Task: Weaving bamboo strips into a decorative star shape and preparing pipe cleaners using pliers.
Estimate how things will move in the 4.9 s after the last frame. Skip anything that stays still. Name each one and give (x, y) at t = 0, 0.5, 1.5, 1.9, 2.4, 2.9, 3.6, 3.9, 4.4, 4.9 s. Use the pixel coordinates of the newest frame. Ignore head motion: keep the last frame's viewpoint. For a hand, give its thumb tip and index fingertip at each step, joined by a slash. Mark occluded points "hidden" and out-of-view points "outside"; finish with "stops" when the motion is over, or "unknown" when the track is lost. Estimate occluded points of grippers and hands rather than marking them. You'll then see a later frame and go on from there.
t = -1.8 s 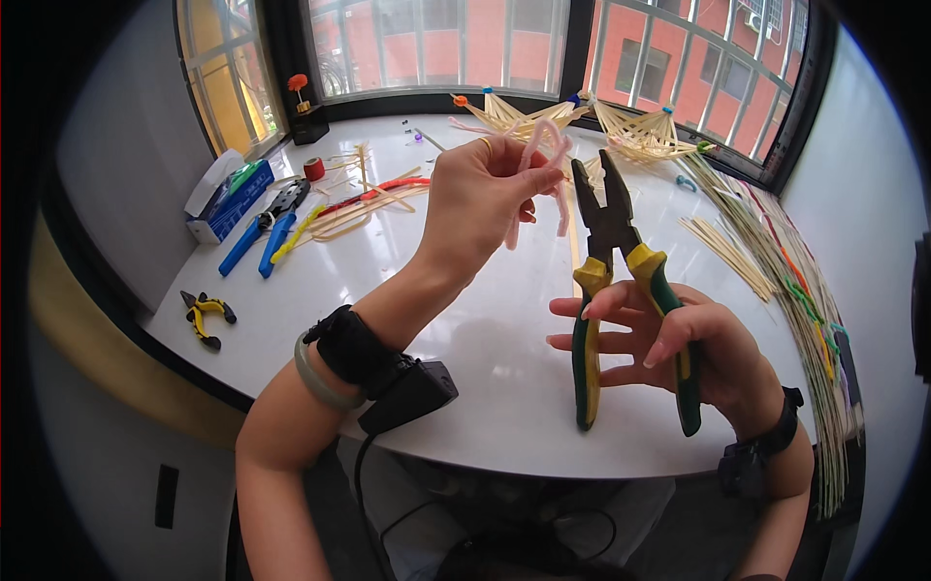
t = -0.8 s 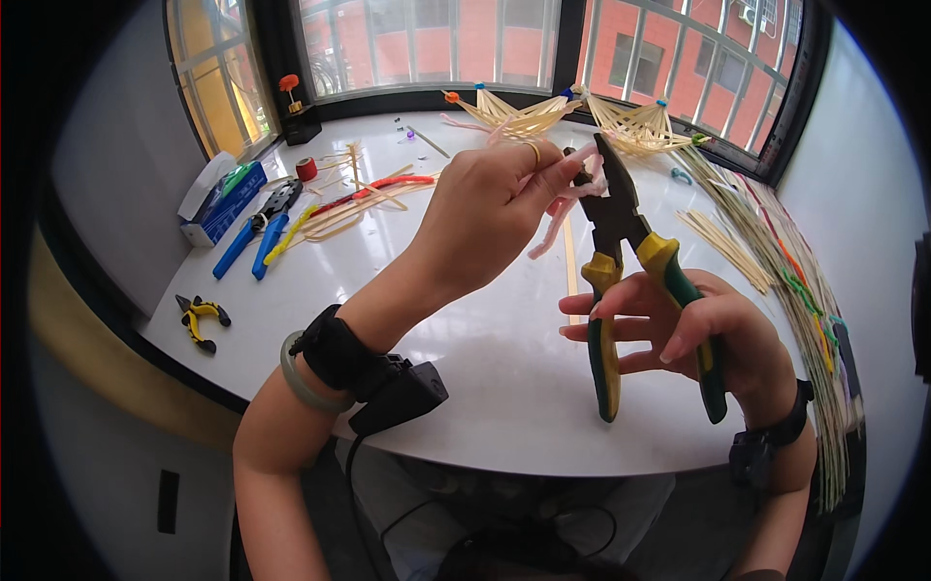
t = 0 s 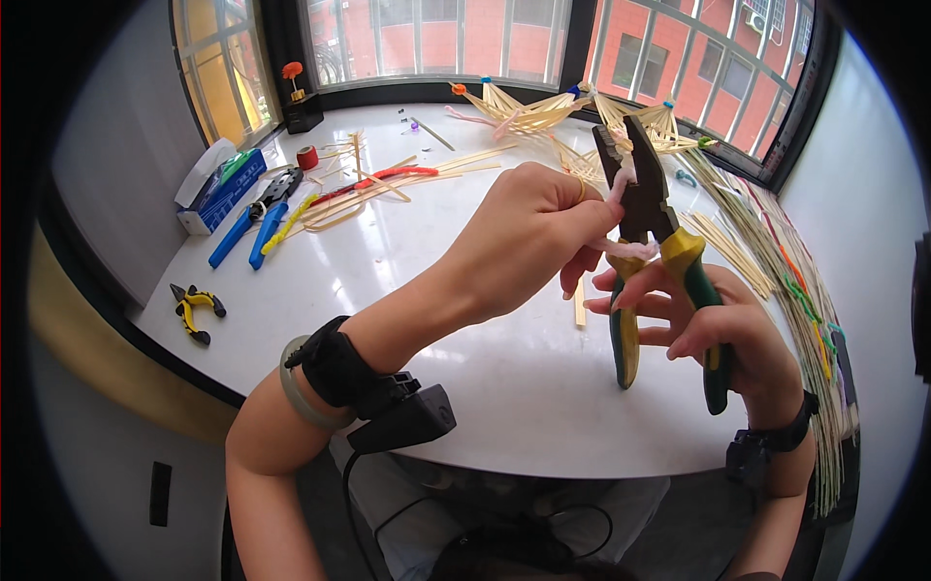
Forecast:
large green and yellow pliers: (647, 225) (645, 235) (630, 214) (604, 218) (596, 214) (583, 223) (603, 186) (625, 202) (620, 211) (635, 237)
pink pipe cleaner: (617, 200) (613, 206) (587, 170) (573, 193) (564, 191) (561, 173) (573, 170) (593, 200) (551, 212) (573, 193)
left hand: (621, 208)/(604, 256) (614, 213)/(599, 254) (626, 193)/(612, 172) (654, 243)/(624, 227) (642, 248)/(622, 224) (668, 296)/(655, 212) (650, 219)/(608, 204) (589, 165)/(558, 155) (568, 193)/(568, 189) (582, 174)/(593, 169)
right hand: (687, 345)/(631, 297) (678, 342)/(661, 317) (655, 291)/(609, 283) (612, 274)/(601, 285) (614, 297)/(600, 280) (596, 276)/(624, 226) (618, 262)/(611, 260) (655, 282)/(634, 270) (674, 274)/(647, 269) (692, 264)/(667, 276)

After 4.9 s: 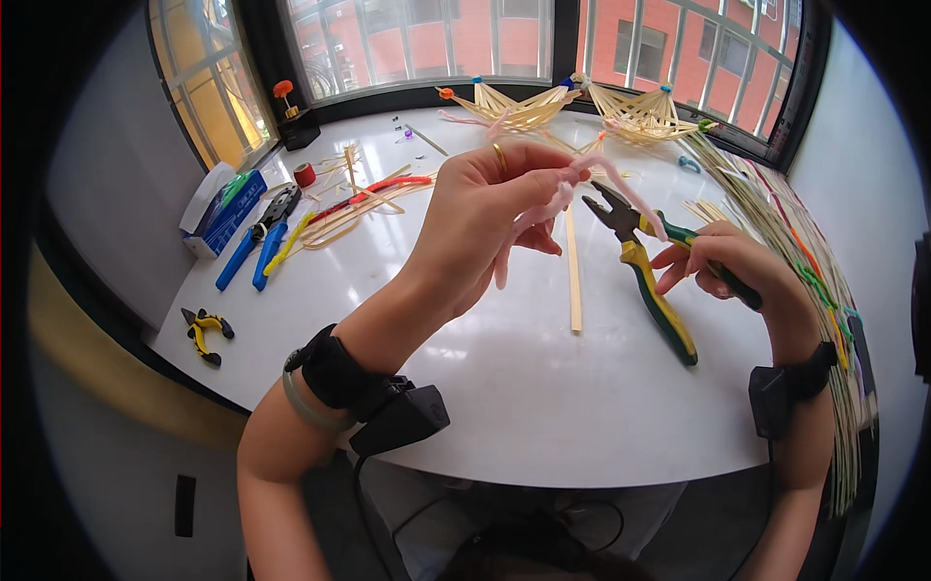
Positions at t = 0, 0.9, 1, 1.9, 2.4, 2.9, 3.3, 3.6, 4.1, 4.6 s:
large green and yellow pliers: (634, 232) (648, 258) stops
pink pipe cleaner: (557, 196) (601, 263) (619, 271) (606, 270) (589, 247) (560, 265) (598, 213) (587, 178) (586, 200) (587, 187)
short pink pipe cleaner piece: hidden hidden hidden hidden (731, 250) (577, 382) stops
left hand: (563, 175)/(578, 168) (616, 227)/(615, 214) (623, 231)/(623, 221) (630, 240)/(622, 237) (594, 227)/(599, 229) (598, 210)/(592, 206) (588, 220)/(598, 200) (589, 204)/(596, 187) (583, 207)/(592, 196) (583, 204)/(579, 205)
right hand: (695, 257)/(671, 272) (673, 216)/(670, 198) (661, 239)/(659, 215) (666, 241)/(663, 225) (715, 208)/(706, 202) (599, 270)/(588, 257) (647, 203)/(627, 208) (642, 205)/(622, 210) (613, 235)/(604, 231) (640, 233)/(650, 222)

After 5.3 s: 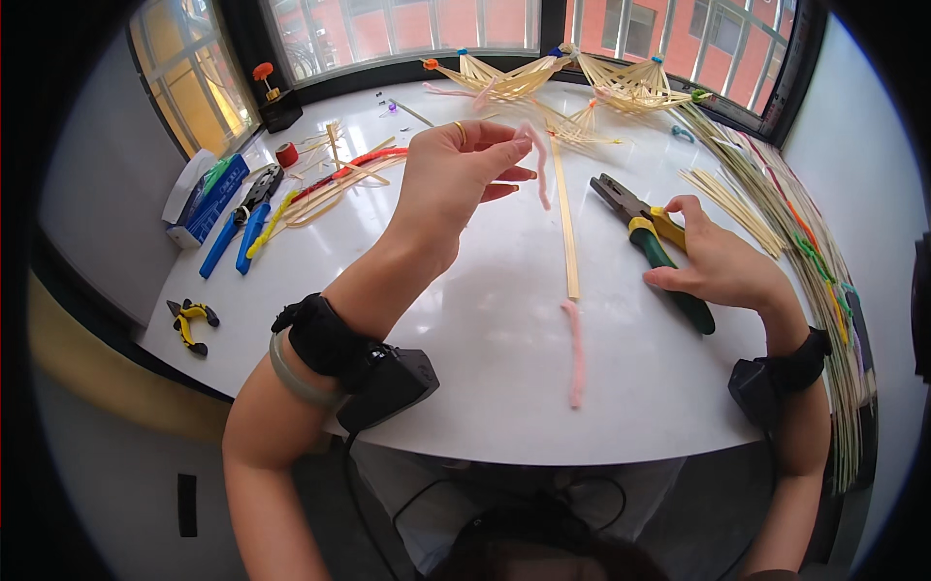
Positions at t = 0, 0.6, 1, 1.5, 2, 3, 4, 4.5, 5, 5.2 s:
large green and yellow pliers: (647, 222) (660, 177) (624, 193) (617, 214) (636, 200) (635, 214) (661, 207) (646, 209) (639, 194) (639, 186)
pink pipe cleaner: (532, 141) (519, 127) (533, 104) (547, 98) (588, 168) (599, 174) (564, 158) (583, 140) (549, 126) (555, 113)
left hand: (529, 138)/(525, 144) (524, 130)/(520, 136) (534, 106)/(531, 110) (545, 100)/(545, 105) (599, 162)/(588, 127) (599, 198)/(600, 177) (562, 173)/(602, 170) (586, 181)/(620, 171) (623, 148)/(625, 140) (630, 146)/(627, 123)
right hand: (651, 277)/(681, 227) (672, 242)/(661, 230) (669, 269)/(634, 261) (674, 293)/(631, 277) (679, 285)/(639, 258) (690, 313)/(622, 273) (702, 309)/(635, 265) (697, 266)/(647, 256) (701, 289)/(646, 236) (684, 289)/(634, 267)

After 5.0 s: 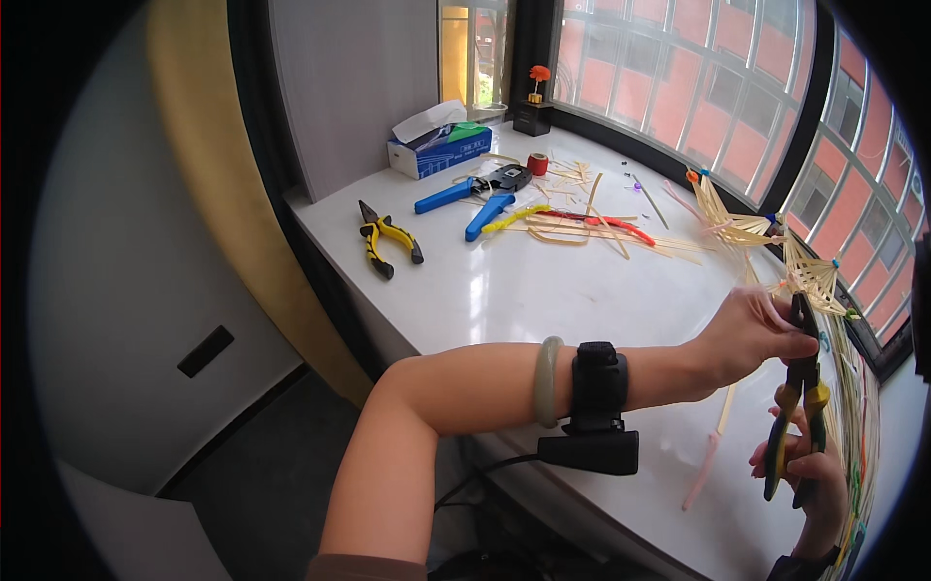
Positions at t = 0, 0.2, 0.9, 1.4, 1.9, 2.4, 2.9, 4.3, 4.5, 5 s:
large green and yellow pliers: (801, 385) (805, 379) (788, 352) (772, 362) (786, 351) (798, 349) (802, 372) (806, 401) (806, 401) (797, 412)
pink pipe cleaner: (778, 308) (786, 302) (755, 279) (741, 275) (773, 276) (800, 296) (759, 207) (819, 327) (759, 421) (695, 442)
short pink pipe cleaner piece: hidden hidden hidden hidden hidden hidden hidden (795, 467) (754, 468) (719, 484)
left hand: (810, 351)/(811, 344) (814, 352)/(817, 333) (811, 413)/(793, 383) (789, 409)/(774, 385) (802, 348)/(765, 341) (805, 297)/(800, 298) (758, 204)/(770, 215) (795, 315)/(779, 337) (738, 436)/(706, 440) (761, 359)/(725, 374)
right hand: (796, 464)/(778, 411) (787, 458)/(760, 429) (775, 411)/(767, 410) (751, 415)/(754, 398) (771, 412)/(750, 400) (789, 420)/(773, 391) (811, 438)/(791, 420) (788, 416)/(779, 424) (756, 421)/(740, 434) (782, 433)/(799, 430)

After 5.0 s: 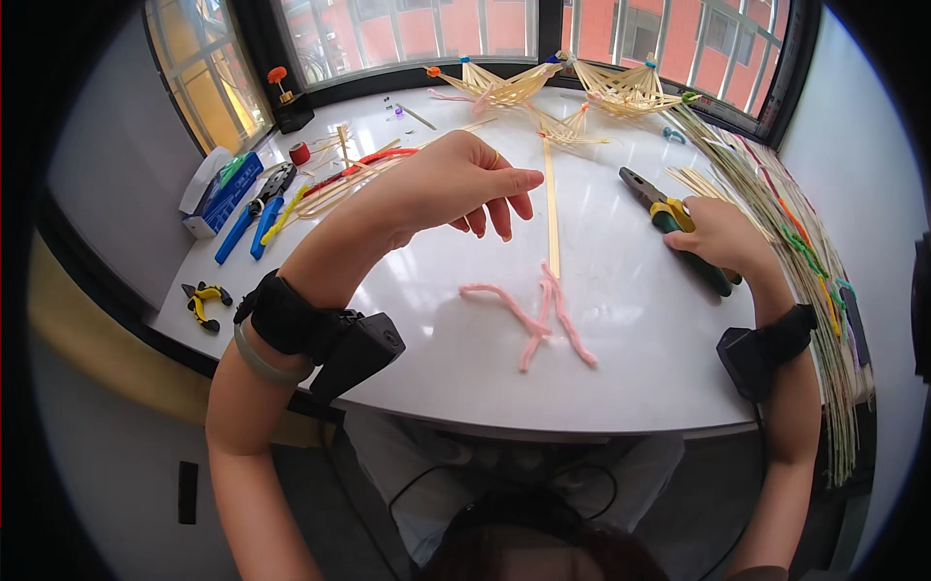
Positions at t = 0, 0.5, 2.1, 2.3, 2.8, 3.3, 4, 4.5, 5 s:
large green and yellow pliers: (665, 212) (533, 174) (174, 285) stops
small yellow and black needle-nose pliers: (204, 298) (204, 298) (218, 289) (202, 279) (590, 198) (646, 185) (640, 192) (655, 226) (659, 227)
red and yellow pipe cleaner: (355, 167) (355, 167) (355, 167) (355, 167) (355, 167) (384, 159) (426, 37) (528, 112) (573, 168)
left hand: (546, 183)/(519, 221) (574, 238)/(549, 190) (223, 289)/(223, 272) (209, 287)/(212, 265) (607, 236)/(603, 204) (379, 162)/(380, 158) (431, 49)/(429, 39) (528, 100)/(540, 94) (576, 181)/(574, 170)
right hand: (669, 241)/(692, 228) (558, 158)/(546, 204) (627, 284)/(610, 291) (615, 288)/(598, 299) (622, 219)/(565, 236) (655, 232)/(624, 189) (660, 225)/(615, 180) (663, 228)/(652, 242) (663, 237)/(662, 240)

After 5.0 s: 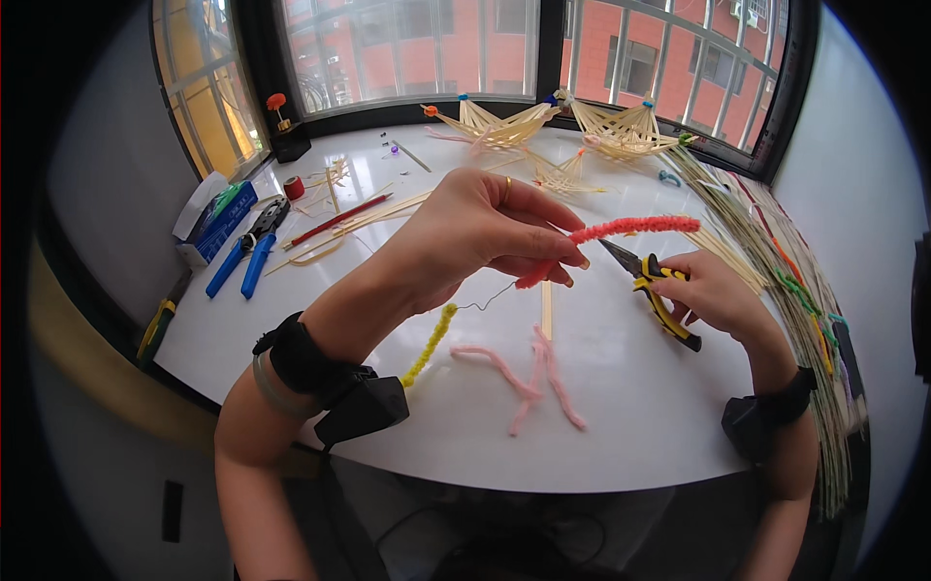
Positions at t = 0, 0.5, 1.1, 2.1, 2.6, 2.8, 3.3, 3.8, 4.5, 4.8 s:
small yellow and black needle-nose pliers: (652, 277) (653, 297) (622, 329) (622, 329) (622, 329) (622, 329) (622, 329) (620, 329) (638, 238) (622, 242)
red and yellow pipe cleaner: (572, 240) (601, 263) (582, 266) (601, 232) (614, 239) (620, 243) (612, 263) (512, 211) (509, 191) (534, 202)
left hand: (573, 247)/(571, 230) (579, 275)/(582, 259) (587, 289)/(587, 268) (549, 260)/(545, 262) (549, 269)/(545, 260) (544, 266)/(543, 257) (568, 272)/(560, 276) (502, 215)/(517, 220) (512, 196)/(516, 202) (552, 189)/(557, 193)
right hand: (657, 290)/(655, 292) (660, 308)/(666, 288) (671, 265)/(656, 282) (690, 267)/(702, 250) (704, 257)/(699, 289) (712, 250)/(701, 296) (645, 263)/(644, 240) (634, 365)/(649, 290) (677, 300)/(643, 269) (664, 320)/(623, 268)

